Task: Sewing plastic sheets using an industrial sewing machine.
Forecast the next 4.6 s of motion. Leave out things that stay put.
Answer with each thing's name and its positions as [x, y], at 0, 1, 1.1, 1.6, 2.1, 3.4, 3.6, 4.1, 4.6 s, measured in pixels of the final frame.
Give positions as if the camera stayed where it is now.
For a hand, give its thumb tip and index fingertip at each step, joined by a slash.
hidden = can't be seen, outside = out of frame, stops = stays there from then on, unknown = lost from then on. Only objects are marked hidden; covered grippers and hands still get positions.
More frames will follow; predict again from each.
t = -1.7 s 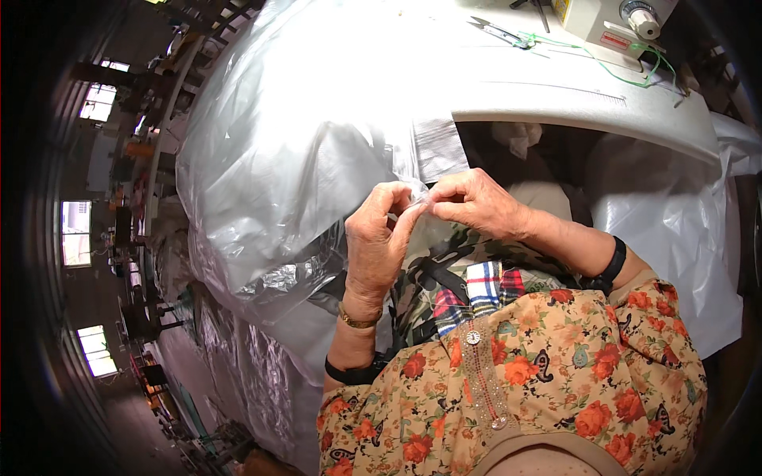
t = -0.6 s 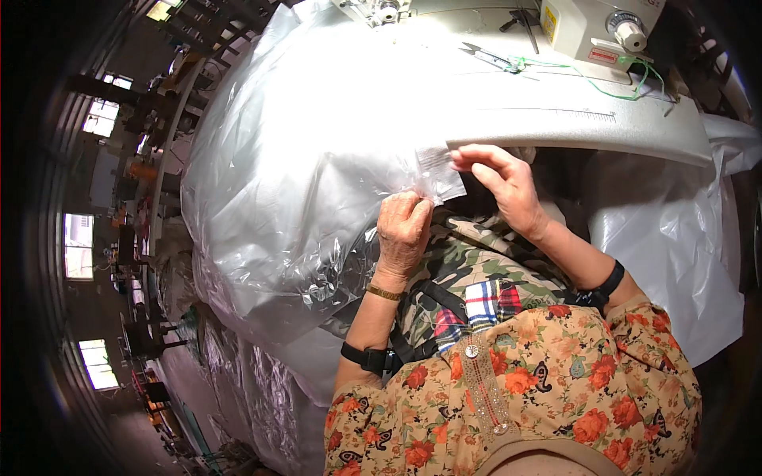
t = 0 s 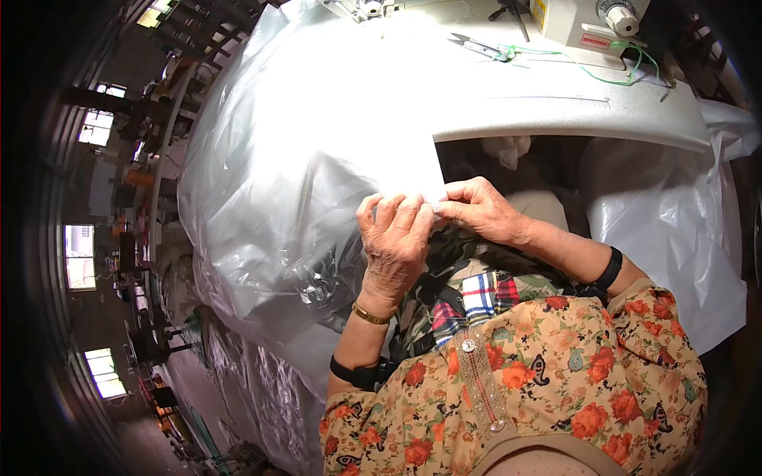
translucent white plastic sheet: [312, 157] [317, 163] [316, 163] [315, 166] [311, 162] [303, 164] [297, 170] [296, 187] [301, 170]
left hand: [426, 220]/[427, 210] [435, 240]/[442, 224] [445, 249]/[446, 232] [387, 232]/[384, 212] [333, 252]/[331, 245] [444, 191]/[443, 184] [444, 195]/[435, 185] [437, 196]/[430, 185] [491, 258]/[486, 228]
right hand: [435, 209]/[430, 218] [435, 192]/[421, 217] [437, 191]/[426, 215] [442, 191]/[433, 214] [452, 187]/[448, 213] [447, 208]/[458, 210] [450, 211]/[465, 212] [449, 213]/[475, 209] [435, 185]/[457, 197]

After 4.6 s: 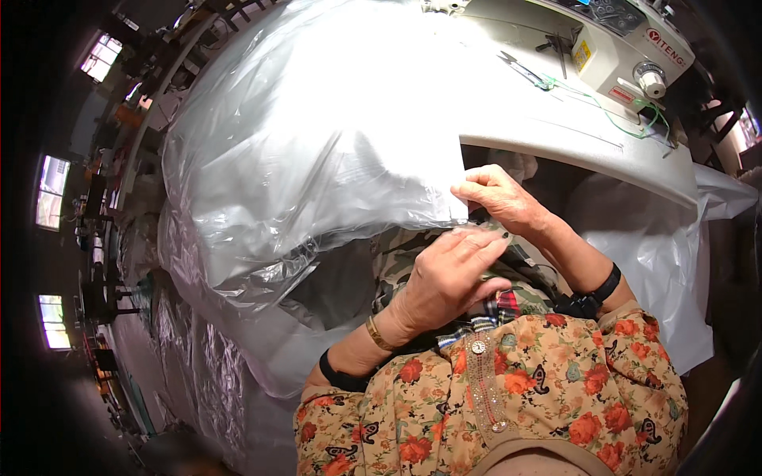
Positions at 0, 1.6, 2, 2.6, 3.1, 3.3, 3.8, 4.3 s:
translucent white plastic sheet: [312, 140] [277, 88] [263, 91] [260, 85] [257, 89] [257, 77] [281, 72] [285, 75]
left hand: [494, 272]/[496, 242] [420, 140]/[419, 141] [428, 66]/[417, 75] [363, 77]/[374, 52] [414, 99]/[426, 63] [419, 86]/[421, 73] [420, 67]/[412, 66] [422, 66]/[405, 59]
right hand: [450, 190]/[468, 206] [436, 82]/[440, 64] [439, 74]/[438, 69] [438, 76]/[444, 78] [440, 80]/[447, 81] [437, 80]/[444, 76] [435, 62]/[440, 58] [435, 62]/[440, 53]

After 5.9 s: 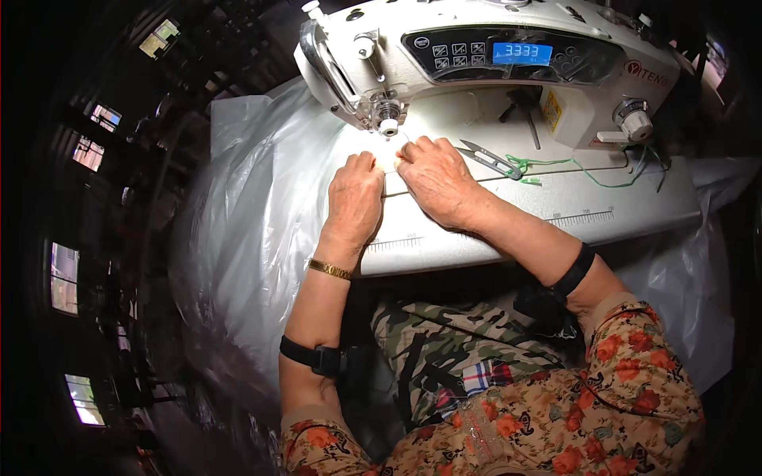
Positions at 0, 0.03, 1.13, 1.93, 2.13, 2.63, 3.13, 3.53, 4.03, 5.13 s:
translucent white plastic sheet: [264, 220] [264, 221] [267, 221] [258, 231] [258, 226] [251, 230] [252, 239] [255, 248] [251, 257] [283, 316]
left hand: [378, 179]/[376, 181] [377, 178]/[376, 180] [374, 163]/[374, 159] [372, 162]/[375, 157] [380, 162]/[382, 156] [381, 156]/[380, 154] [447, 257]/[459, 226] [432, 331]/[440, 313] [204, 297]/[194, 291] [231, 361]/[208, 360]
right hand: [409, 176]/[405, 168] [409, 175]/[406, 167] [407, 166]/[412, 167] [408, 171]/[409, 169] [410, 167]/[410, 166] [405, 159]/[405, 155] [417, 157]/[411, 148] [409, 147]/[406, 137] [417, 160]/[413, 148] [415, 263]/[425, 262]

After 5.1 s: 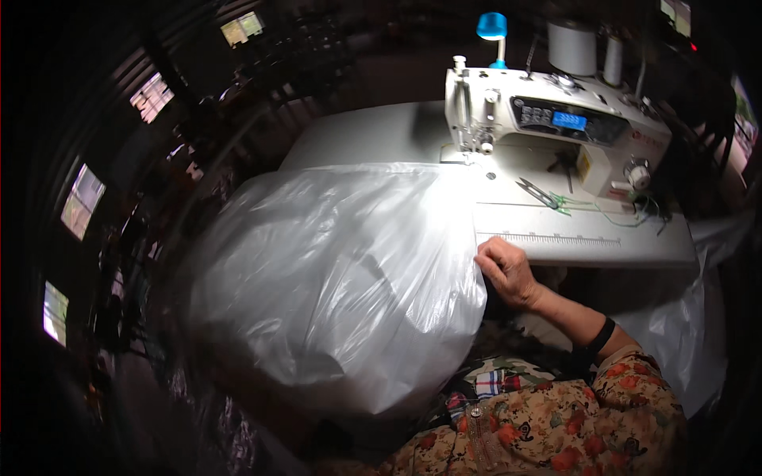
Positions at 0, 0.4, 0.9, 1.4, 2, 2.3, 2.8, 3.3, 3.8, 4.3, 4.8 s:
translucent white plastic sheet: [345, 280] [339, 256] [343, 269] [342, 264] [362, 278] [357, 276] [355, 281] [365, 274] [366, 278] [359, 285] [359, 283]
left hand: [259, 315]/[235, 307] [239, 334]/[215, 328] [401, 235]/[404, 221] [404, 257]/[390, 229] [451, 290]/[431, 256] [427, 296]/[412, 278] [410, 281]/[395, 272] [450, 303]/[447, 306] [461, 313]/[455, 314] [452, 323]/[454, 309] [441, 351]/[450, 313]
right hand: [478, 260]/[484, 262] [443, 318]/[439, 325] [418, 321]/[411, 313] [413, 328]/[419, 344] [432, 360]/[433, 374] [434, 365]/[437, 378] [438, 343]/[436, 355] [441, 350]/[442, 363] [449, 364]/[454, 360] [485, 233]/[470, 222] [474, 210]/[466, 207]

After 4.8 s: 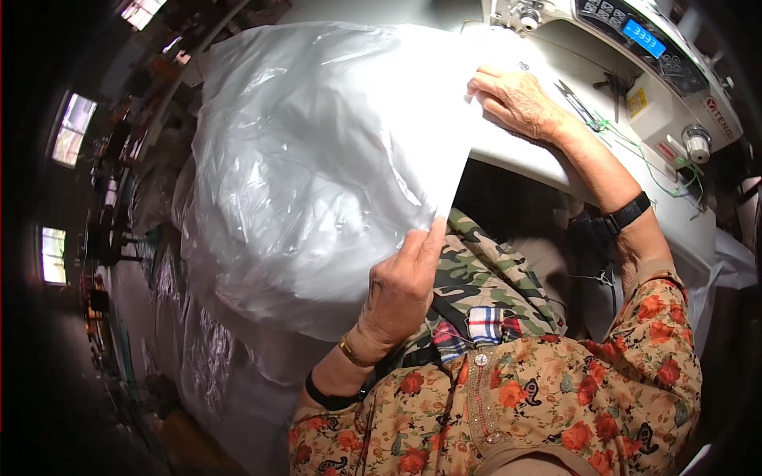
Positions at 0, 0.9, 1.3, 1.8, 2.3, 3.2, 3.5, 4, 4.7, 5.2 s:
translucent white plastic sheet: [327, 167] [357, 114] [357, 80] [340, 78] [339, 110] [351, 132] [350, 138] [357, 136] [361, 136] [352, 153]
left hand: [419, 265]/[438, 218] [450, 215]/[459, 197] [465, 130]/[466, 126] [456, 77]/[455, 72] [361, 95]/[352, 79] [363, 111]/[356, 101] [354, 185]/[346, 182] [422, 232]/[411, 209] [461, 259]/[458, 258] [455, 267]/[447, 264]
right hand: [489, 97]/[480, 92] [479, 101]/[477, 72] [476, 105]/[474, 63] [482, 86]/[465, 57] [492, 154]/[492, 141] [450, 265]/[441, 274] [447, 260]/[435, 268] [443, 265]/[432, 270] [447, 283]/[444, 288] [451, 292]/[456, 291]

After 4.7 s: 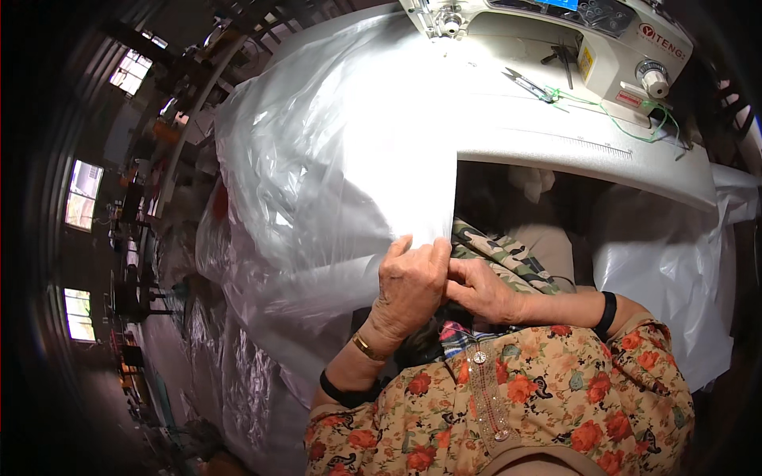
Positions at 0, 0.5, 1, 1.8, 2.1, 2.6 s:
translucent white plastic sheet: [333, 167] [329, 183] [331, 183] [333, 180] [331, 178] [334, 147]
left hand: [443, 257]/[439, 256] [441, 266]/[432, 264] [440, 262]/[434, 262] [434, 295]/[442, 253] [427, 297]/[433, 255] [433, 282]/[442, 251]
right hand: [436, 282]/[437, 288] [441, 290]/[448, 288] [450, 185]/[457, 177] [455, 95]/[446, 96] [442, 100]/[440, 98] [434, 100]/[435, 94]

